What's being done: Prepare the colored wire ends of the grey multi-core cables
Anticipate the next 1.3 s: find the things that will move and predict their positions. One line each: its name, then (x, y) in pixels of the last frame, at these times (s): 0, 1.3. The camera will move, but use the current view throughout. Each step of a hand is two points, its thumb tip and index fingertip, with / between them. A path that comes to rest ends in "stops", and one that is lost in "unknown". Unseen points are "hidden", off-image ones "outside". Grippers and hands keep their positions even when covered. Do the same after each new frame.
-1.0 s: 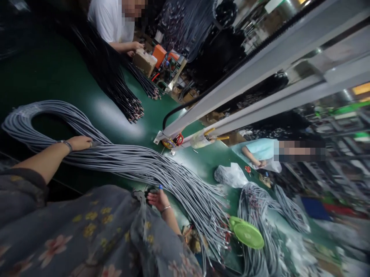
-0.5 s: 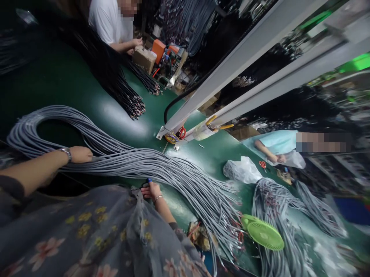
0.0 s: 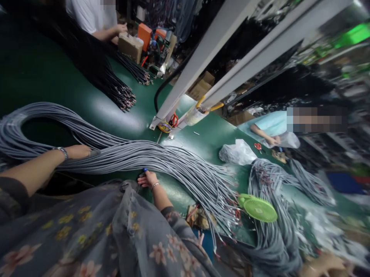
long bundle of grey multi-core cables: (120, 157) (119, 171)
right hand: (143, 167)/(140, 173) (142, 181)/(140, 183)

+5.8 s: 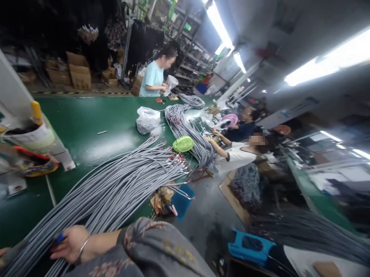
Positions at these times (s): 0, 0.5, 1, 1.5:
long bundle of grey multi-core cables: hidden (70, 217) (69, 227) (54, 255)

